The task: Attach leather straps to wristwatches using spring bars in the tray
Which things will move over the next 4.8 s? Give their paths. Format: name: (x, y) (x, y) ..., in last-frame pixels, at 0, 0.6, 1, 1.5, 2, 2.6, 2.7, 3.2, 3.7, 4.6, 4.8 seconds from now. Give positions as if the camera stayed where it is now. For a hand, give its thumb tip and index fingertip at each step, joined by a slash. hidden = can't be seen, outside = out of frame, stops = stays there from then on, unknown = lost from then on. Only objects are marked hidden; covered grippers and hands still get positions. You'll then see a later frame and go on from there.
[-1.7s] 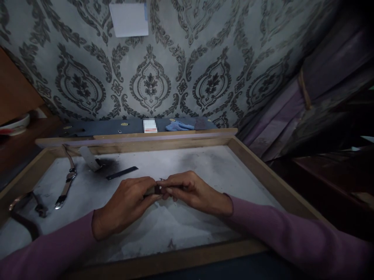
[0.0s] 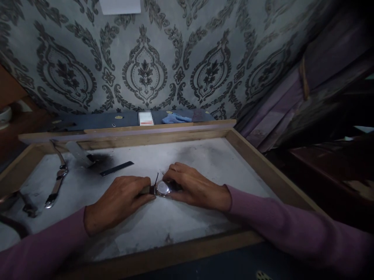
round metal wristwatch with buckle strap: (164, 188) (163, 190) (163, 187) (163, 184) (161, 181) (161, 181) (161, 181) (160, 182) (159, 183) stops
long grey-brown leather strap: (145, 191) (142, 186) (142, 185) (142, 182) (141, 179) (141, 180) (142, 180) (143, 181) (140, 181) stops
left hand: (153, 196)/(146, 196) (149, 186)/(147, 192) (147, 185)/(145, 194) (148, 182)/(148, 190) (148, 178)/(148, 186) (149, 180)/(150, 188) (149, 180)/(150, 188) (151, 181)/(154, 189) (153, 184)/(158, 189) stops
right hand: (166, 195)/(166, 186) (171, 194)/(171, 189) (171, 193)/(161, 184) (161, 190)/(157, 181) (161, 186)/(161, 184) (159, 184)/(161, 185) (159, 183)/(162, 185) (158, 185)/(161, 186) (157, 190)/(162, 188) stops

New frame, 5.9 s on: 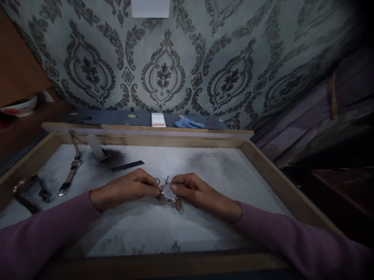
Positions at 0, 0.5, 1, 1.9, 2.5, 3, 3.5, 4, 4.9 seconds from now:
left hand: (163, 195)/(166, 201) (162, 195)/(165, 201) (162, 194)/(164, 202) (161, 188)/(163, 196) (160, 186)/(163, 195) (160, 188)/(163, 195) stops
right hand: (166, 188)/(170, 199) (167, 186)/(171, 198) (166, 186)/(171, 199) (168, 182)/(172, 194) (169, 180)/(172, 192) (168, 181)/(171, 193) (167, 183)/(170, 195) stops

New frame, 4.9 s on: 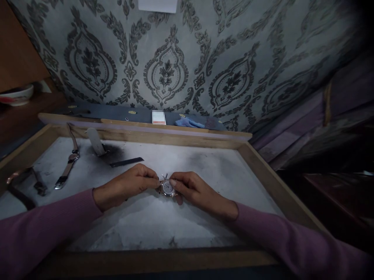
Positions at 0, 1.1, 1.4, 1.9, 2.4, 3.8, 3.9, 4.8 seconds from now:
round metal wristwatch with buckle strap: (168, 188) (173, 193) (173, 193) (173, 193) (173, 193) (179, 200) (179, 201) (179, 197)
left hand: (162, 185)/(162, 192) (164, 192)/(165, 198) (165, 192)/(165, 199) (166, 191)/(166, 199) (167, 189)/(164, 193) (178, 197)/(171, 207) (179, 199)/(175, 206) (181, 201)/(175, 208)
right hand: (167, 182)/(170, 195) (168, 197)/(165, 192) (167, 199)/(165, 193) (168, 198)/(167, 195) (169, 199)/(163, 184) (172, 211)/(156, 179) (172, 213)/(155, 177) (170, 212)/(156, 167)

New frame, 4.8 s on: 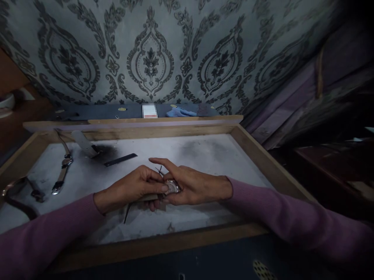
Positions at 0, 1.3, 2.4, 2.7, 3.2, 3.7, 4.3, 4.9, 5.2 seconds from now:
round metal wristwatch with buckle strap: (172, 187) (159, 164) (161, 165) (158, 164) (155, 163) (153, 162) (152, 170) (151, 175) (150, 181)
long grey-brown leather strap: (140, 200) (138, 194) (143, 200) (152, 198) (164, 196) (172, 189) (174, 192) (175, 192) (179, 191)
left hand: (173, 190)/(169, 197) (163, 165)/(158, 174) (167, 161)/(158, 170) (165, 163)/(156, 168) (160, 159)/(154, 167) (157, 162)/(149, 166) (161, 164)/(154, 163) (153, 172)/(157, 175) (154, 176)/(146, 187)
right hand: (165, 202)/(148, 161) (157, 162)/(159, 169) (161, 164)/(157, 165) (155, 176)/(160, 169) (155, 177)/(159, 177) (155, 169)/(160, 170) (149, 177)/(155, 178) (150, 180)/(158, 182) (152, 179)/(156, 182)

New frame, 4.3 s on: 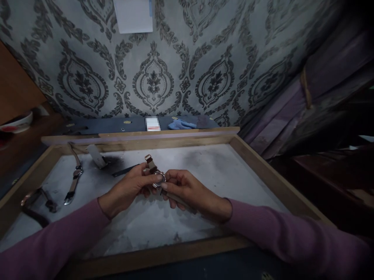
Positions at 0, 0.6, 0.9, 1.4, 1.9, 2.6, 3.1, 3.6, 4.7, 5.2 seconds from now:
round metal wristwatch with buckle strap: (158, 180) (158, 185) (156, 190) (155, 180) (155, 181) (155, 180) (156, 182) (156, 182) (156, 183) (155, 185)
long grey-brown leather strap: (179, 201) (180, 201) (184, 200) (181, 187) (174, 179) (177, 177) (179, 179) (179, 180) (177, 181) (175, 184)
left hand: (167, 175)/(159, 173) (160, 182)/(163, 184) (160, 186)/(153, 196) (158, 177)/(150, 188) (159, 180)/(152, 189) (158, 182)/(151, 188) (154, 186)/(151, 189) (154, 186)/(150, 189) (158, 185)/(153, 189) (157, 189)/(166, 185)
right hand: (157, 186)/(161, 188) (158, 190)/(164, 191) (159, 189)/(163, 192) (166, 185)/(168, 185) (165, 182)/(166, 180) (168, 179)/(165, 177) (170, 181)/(164, 181) (169, 182)/(163, 182) (169, 183)/(171, 178) (166, 186)/(171, 180)

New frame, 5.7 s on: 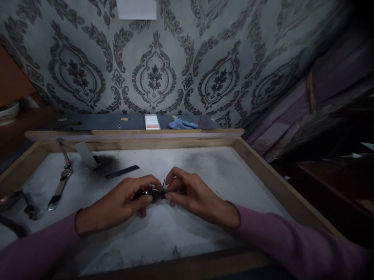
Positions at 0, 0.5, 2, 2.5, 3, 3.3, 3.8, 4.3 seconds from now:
round metal wristwatch with buckle strap: (153, 193) (149, 209) (142, 211) stops
long grey-brown leather strap: (174, 194) (177, 215) (173, 213) (174, 212) (173, 212) (172, 211) stops
flat black blade: (122, 171) (122, 171) (124, 172) (167, 183) (175, 183) (168, 191) stops
left hand: (155, 198)/(162, 199) (155, 212)/(159, 216) (150, 215)/(152, 210) (153, 211)/(152, 211) (152, 213)/(152, 213) (152, 212)/(153, 212) (153, 213)/(151, 210) (151, 212)/(151, 209)
right hand: (166, 196)/(168, 189) (185, 199)/(186, 207) (133, 173)/(127, 171) (166, 184)/(165, 168) (175, 181)/(176, 180) (177, 191)/(172, 193) (170, 191)/(168, 192) (173, 195)/(165, 195)

